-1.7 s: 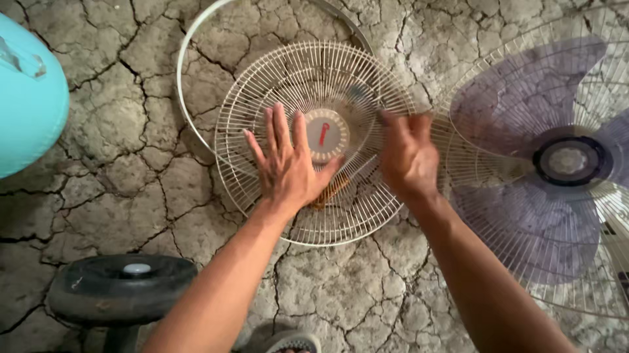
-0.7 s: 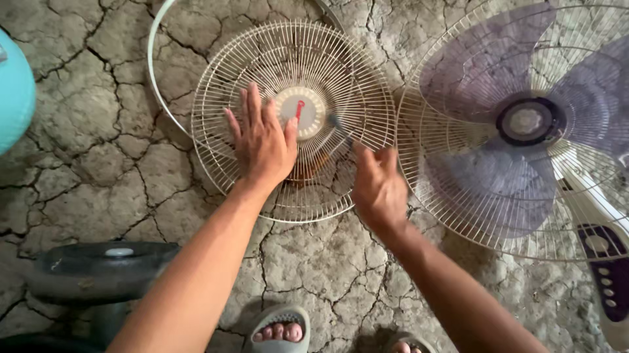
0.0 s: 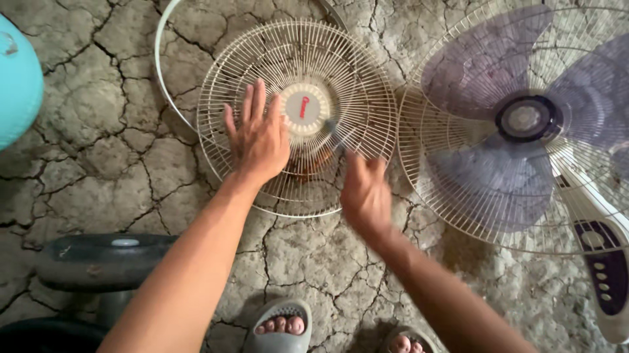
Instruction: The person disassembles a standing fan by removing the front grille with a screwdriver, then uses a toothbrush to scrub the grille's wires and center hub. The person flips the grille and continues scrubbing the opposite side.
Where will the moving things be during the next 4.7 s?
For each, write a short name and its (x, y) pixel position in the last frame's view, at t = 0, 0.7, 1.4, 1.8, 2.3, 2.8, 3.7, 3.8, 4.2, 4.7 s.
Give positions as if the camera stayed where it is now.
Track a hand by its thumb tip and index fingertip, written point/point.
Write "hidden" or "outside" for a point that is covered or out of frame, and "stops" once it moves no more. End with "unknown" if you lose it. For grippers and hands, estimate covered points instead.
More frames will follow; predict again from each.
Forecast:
blue toothbrush: (343, 142) (355, 146) (345, 160) (367, 136) (318, 189) (395, 157) (376, 113) (338, 125) (349, 89) (358, 75)
left hand: (284, 118)/(275, 92) (265, 120)/(251, 95) (267, 121)/(247, 94) (265, 124)/(245, 96) (268, 121)/(247, 92) (269, 122)/(249, 94) (321, 130)/(299, 98) stops
right hand: (356, 164)/(349, 153) (375, 171)/(368, 152) (367, 185)/(351, 159) (377, 158)/(373, 147) (375, 201)/(360, 180) (401, 187)/(397, 166) (387, 139)/(383, 114) (374, 144)/(365, 120) (367, 111)/(354, 91) (385, 90)/(379, 78)

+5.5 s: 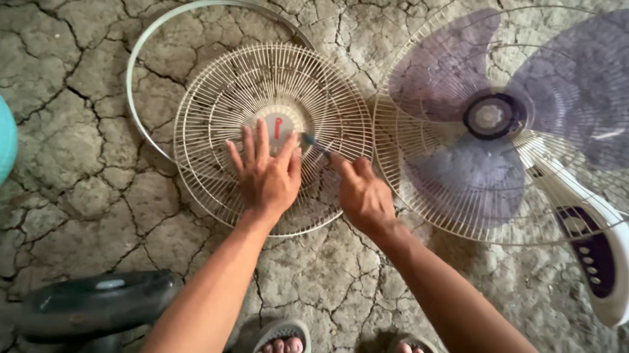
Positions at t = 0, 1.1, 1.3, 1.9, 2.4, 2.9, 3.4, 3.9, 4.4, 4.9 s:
white wire front fan grille with red logo: (274, 137) (280, 124) (283, 127) (284, 133) (283, 134) (304, 127) (318, 114) (309, 107) (272, 106) (263, 119)
blue toothbrush: (323, 150) (350, 191) (360, 197) (379, 188) (384, 184) (418, 145) (443, 102) (394, 131) (335, 197) (318, 168)
left hand: (297, 150)/(296, 129) (326, 226)/(319, 151) (320, 227)/(318, 150) (328, 221)/(314, 143) (333, 215)/(314, 138) (357, 190)/(329, 131) (216, 177)/(230, 189) (213, 168)/(254, 166) (195, 171)/(244, 168) (198, 180)/(233, 201)
right hand: (367, 155)/(356, 144) (371, 220)/(363, 196) (378, 227)/(366, 204) (392, 220)/(381, 196) (392, 208)/(396, 191) (391, 165)/(383, 171) (419, 125)/(414, 132) (403, 167)/(402, 148) (358, 219)/(350, 209) (339, 187)/(334, 178)

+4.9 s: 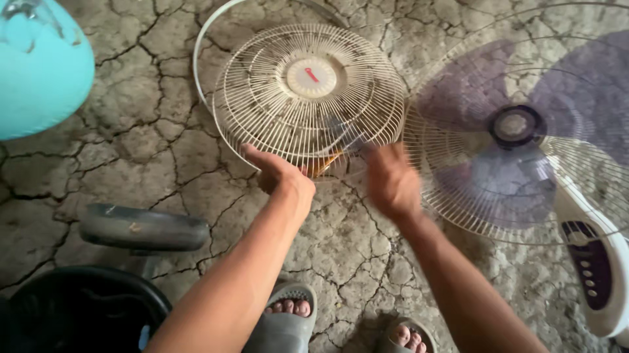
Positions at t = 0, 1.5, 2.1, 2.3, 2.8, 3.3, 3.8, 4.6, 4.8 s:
white wire front fan grille with red logo: (310, 95) (298, 104) (293, 105) (294, 107) (296, 107) (298, 112) (299, 108) stops
blue toothbrush: (354, 140) (291, 96) (268, 99) (258, 94) (291, 56) (297, 73) (313, 88) (297, 96) (295, 116)
left hand: (248, 137)/(269, 167) (332, 155)/(260, 131) (327, 153)/(262, 126) (332, 157)/(262, 120) (330, 161)/(269, 97) (330, 163)/(271, 103) (331, 158)/(273, 104) (313, 161)/(264, 97) (313, 160)/(260, 94)
right hand: (370, 158)/(367, 151) (315, 114)/(302, 97) (290, 112)/(286, 103) (281, 99)/(269, 84) (304, 73)/(307, 66) (317, 83)/(318, 82) (329, 99)/(327, 82) (307, 119)/(311, 108) (309, 124)/(310, 116)

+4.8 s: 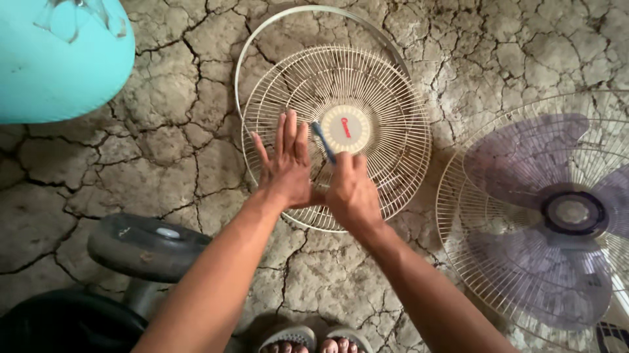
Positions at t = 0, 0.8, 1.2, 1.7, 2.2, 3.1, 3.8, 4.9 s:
blue toothbrush: (326, 146) (335, 160) (359, 162) (380, 131) (373, 151) (390, 124) (386, 138) (382, 81)
left hand: (335, 197)/(295, 115) (335, 207)/(296, 119) (337, 205)/(296, 116) (337, 205)/(295, 118) (361, 206)/(331, 122) (379, 202)/(356, 125) (380, 201)/(354, 124) (378, 190)/(362, 121)
right hand: (340, 159)/(342, 149) (326, 199)/(349, 173) (379, 171)/(383, 161) (394, 147)/(393, 150) (403, 162)/(411, 154) (404, 142)/(402, 138) (400, 155)/(399, 148) (384, 98)/(383, 95)

